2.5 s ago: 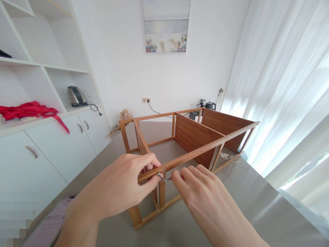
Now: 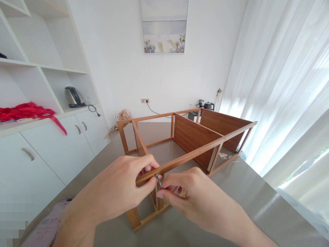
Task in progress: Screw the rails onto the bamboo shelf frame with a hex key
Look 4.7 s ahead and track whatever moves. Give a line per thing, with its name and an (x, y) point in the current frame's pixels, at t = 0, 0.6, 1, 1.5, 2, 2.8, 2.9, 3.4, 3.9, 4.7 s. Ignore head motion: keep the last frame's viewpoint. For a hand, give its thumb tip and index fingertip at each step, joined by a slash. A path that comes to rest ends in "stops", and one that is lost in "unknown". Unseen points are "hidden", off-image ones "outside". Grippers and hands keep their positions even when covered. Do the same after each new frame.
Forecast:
right hand: (163, 193)/(177, 203) (166, 191)/(172, 202) (177, 178)/(167, 184) (176, 176)/(165, 185) (176, 176)/(162, 183) (173, 178)/(162, 182) (172, 179)/(161, 181) (172, 180)/(167, 185) (167, 191)/(171, 197) (167, 195)/(168, 199)

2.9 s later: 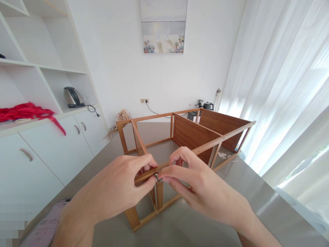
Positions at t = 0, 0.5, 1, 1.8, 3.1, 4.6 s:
right hand: (171, 178)/(160, 180) (170, 179)/(166, 184) (166, 190)/(170, 196) (166, 194)/(167, 198) (178, 181)/(168, 186) (168, 189)/(174, 199)

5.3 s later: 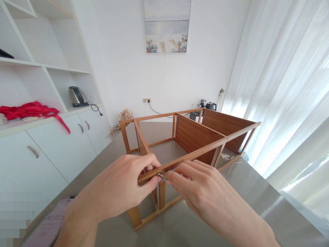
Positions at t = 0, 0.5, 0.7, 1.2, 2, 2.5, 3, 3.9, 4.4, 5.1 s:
silver hex key: (164, 178) (162, 181) (162, 181) (160, 187) (164, 178) (164, 180) (161, 183) (163, 185) (163, 180) (159, 184)
right hand: (183, 180)/(177, 190) (179, 182)/(176, 192) (166, 188)/(176, 199) (164, 197)/(176, 209) (183, 179)/(180, 192) (181, 182)/(176, 193) (161, 191)/(173, 201) (166, 195)/(176, 206) (168, 185)/(177, 197) (159, 195)/(163, 206)

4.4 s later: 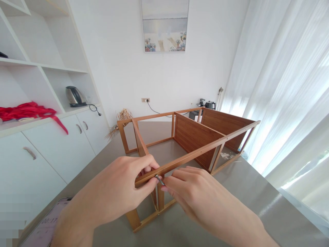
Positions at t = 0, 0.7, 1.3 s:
right hand: (166, 187)/(175, 200) (157, 197)/(162, 209) (165, 189)/(173, 203)

